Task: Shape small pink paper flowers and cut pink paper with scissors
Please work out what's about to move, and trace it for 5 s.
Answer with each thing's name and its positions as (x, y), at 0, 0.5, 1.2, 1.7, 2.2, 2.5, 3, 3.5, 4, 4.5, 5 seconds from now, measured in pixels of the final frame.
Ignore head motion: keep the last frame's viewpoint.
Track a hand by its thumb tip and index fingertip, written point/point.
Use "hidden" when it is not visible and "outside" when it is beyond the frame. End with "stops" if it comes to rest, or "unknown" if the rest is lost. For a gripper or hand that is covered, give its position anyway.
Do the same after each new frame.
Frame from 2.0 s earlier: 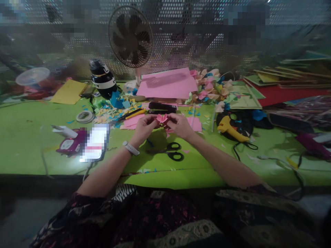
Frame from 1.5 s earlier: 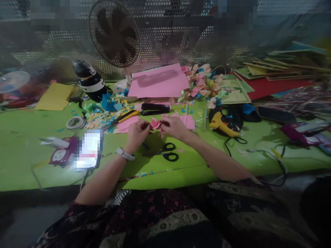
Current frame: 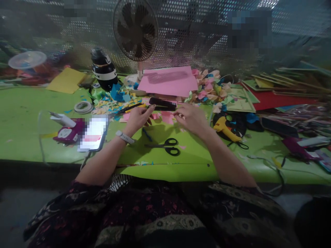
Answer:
black-handled scissors: (165, 146) (165, 146) (166, 146) (178, 136) (174, 121) (173, 122) stops
folded pink paper square: (167, 118) (157, 115) (152, 108) (153, 107) (149, 104) (152, 106) stops
left hand: (157, 106)/(151, 118) (164, 114)/(159, 118) (160, 110)/(158, 112) (156, 106)/(154, 108) (155, 103)/(153, 106) (158, 105)/(155, 110) (160, 107)/(158, 108) stops
right hand: (175, 114)/(174, 117) (166, 121)/(164, 122) (178, 150)/(174, 147) (188, 141)/(184, 137) (169, 128)/(176, 126) (169, 129)/(174, 127) (168, 130)/(173, 128) stops

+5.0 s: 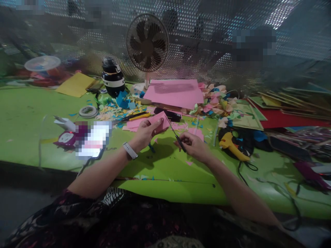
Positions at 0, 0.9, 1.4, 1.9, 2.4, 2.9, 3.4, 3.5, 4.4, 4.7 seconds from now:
black-handled scissors: (176, 136) (176, 135) (176, 137) (178, 138) (179, 138) (179, 139) (184, 134) (178, 139) stops
folded pink paper square: (160, 123) (162, 124) (161, 126) (161, 128) (160, 127) (159, 126) (160, 126) (161, 126) (168, 139) (173, 143)
thin pink paper strip: hidden hidden hidden hidden hidden hidden hidden hidden (177, 133) (186, 132)
left hand: (166, 118)/(163, 119) (166, 121)/(164, 122) (165, 120)/(164, 117) (163, 121)/(163, 118) (161, 120)/(161, 118) (161, 119)/(160, 116) (160, 118)/(159, 116) (161, 119)/(160, 117) (173, 134)/(174, 131) (177, 143)/(178, 137)
right hand: (171, 143)/(178, 144) (171, 142)/(178, 143) (171, 143)/(177, 144) (170, 144)/(176, 145) (172, 142)/(176, 146) (173, 145)/(178, 146) (176, 137)/(183, 139) (173, 141)/(182, 145) (176, 135)/(178, 137) (183, 130)/(186, 133)

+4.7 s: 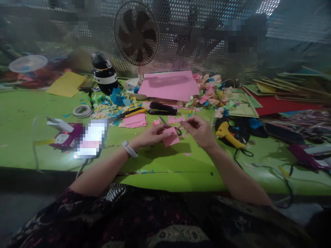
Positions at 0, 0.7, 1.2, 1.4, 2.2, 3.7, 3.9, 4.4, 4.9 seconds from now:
small pink paper flower: (157, 123) (156, 125) (156, 122) (156, 116) (150, 105) (167, 122) (169, 127) (172, 123) (170, 123)
folded pink paper square: (171, 136) (199, 109) stops
thin pink paper strip: (182, 124) (179, 150) (180, 150) (180, 150) hidden hidden hidden hidden hidden
left hand: (174, 136)/(175, 130) (158, 128)/(156, 122) (151, 124)/(157, 116) (150, 119)/(154, 107) (148, 110)/(145, 102) (159, 124)/(161, 111) (162, 128)/(168, 116) (168, 128)/(166, 118) (167, 127)/(167, 127)
right hand: (179, 122)/(183, 125) (170, 144)/(173, 146) (173, 135)/(174, 137) (176, 130)/(177, 133) (166, 142)/(165, 134) (175, 126)/(174, 120) (173, 129)/(171, 128) (176, 126)/(175, 126) (173, 126)/(175, 130)

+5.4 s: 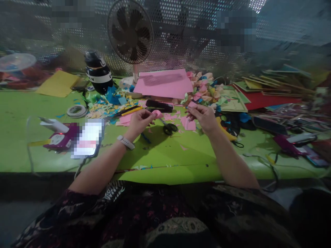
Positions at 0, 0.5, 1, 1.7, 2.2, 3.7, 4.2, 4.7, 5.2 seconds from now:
small pink paper flower: (156, 114) (156, 113) (157, 117) (155, 122) (153, 119) hidden hidden hidden hidden
thin pink paper strip: hidden (173, 136) (173, 137) (173, 137) hidden (161, 125) (166, 122) (168, 117) (168, 115)
slim blue quilling tool: (146, 138) (146, 138) (146, 138) (146, 138) hidden (177, 136) (175, 121) (182, 118) (184, 118)
left hand: (159, 113)/(154, 117) (158, 115)/(153, 116) (157, 119)/(154, 120) (149, 123)/(153, 121) (162, 135)/(166, 140) (155, 122)/(162, 125) (164, 119)/(166, 123) (166, 118)/(167, 123) (166, 121)/(165, 121)
right hand: (186, 107)/(188, 113) (176, 137)/(177, 135) (178, 125)/(180, 127) (201, 108)/(202, 109) (187, 111)/(188, 113) (171, 138)/(173, 137) (163, 123)/(168, 122) (168, 116)/(171, 117) (170, 114)/(173, 115)

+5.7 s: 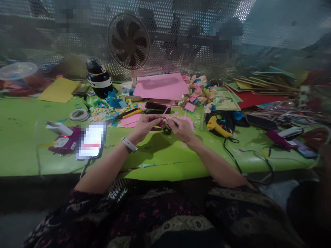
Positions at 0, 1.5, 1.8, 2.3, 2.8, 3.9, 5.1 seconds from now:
thin pink paper strip: (164, 114) (168, 120) (169, 121) (169, 121) (167, 123) (166, 118) (166, 116)
left hand: (164, 119)/(163, 119) (168, 120)/(165, 121) (168, 121)/(165, 121) (168, 122)/(166, 122) (168, 121)/(164, 123) (164, 117)/(162, 117) (164, 118)/(162, 107)
right hand: (166, 120)/(169, 127) (167, 120)/(166, 133) (167, 120)/(166, 133) (167, 121)/(166, 134) (165, 121)/(165, 137) (167, 121)/(165, 122) (166, 122)/(163, 121)

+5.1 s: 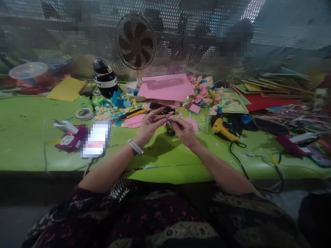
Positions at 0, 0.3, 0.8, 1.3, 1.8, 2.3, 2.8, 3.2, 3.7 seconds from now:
thin pink paper strip: (170, 117) (172, 114) (170, 117) (169, 118) (169, 120) (169, 119) (166, 117) (167, 124) (169, 120)
left hand: (169, 119)/(166, 108) (169, 120)/(167, 109) (169, 118)/(165, 110) (168, 119)/(163, 112) (168, 118)/(162, 109) (167, 118)/(163, 109) (168, 117)/(162, 110) (155, 107)/(150, 103) (168, 119)/(166, 117)

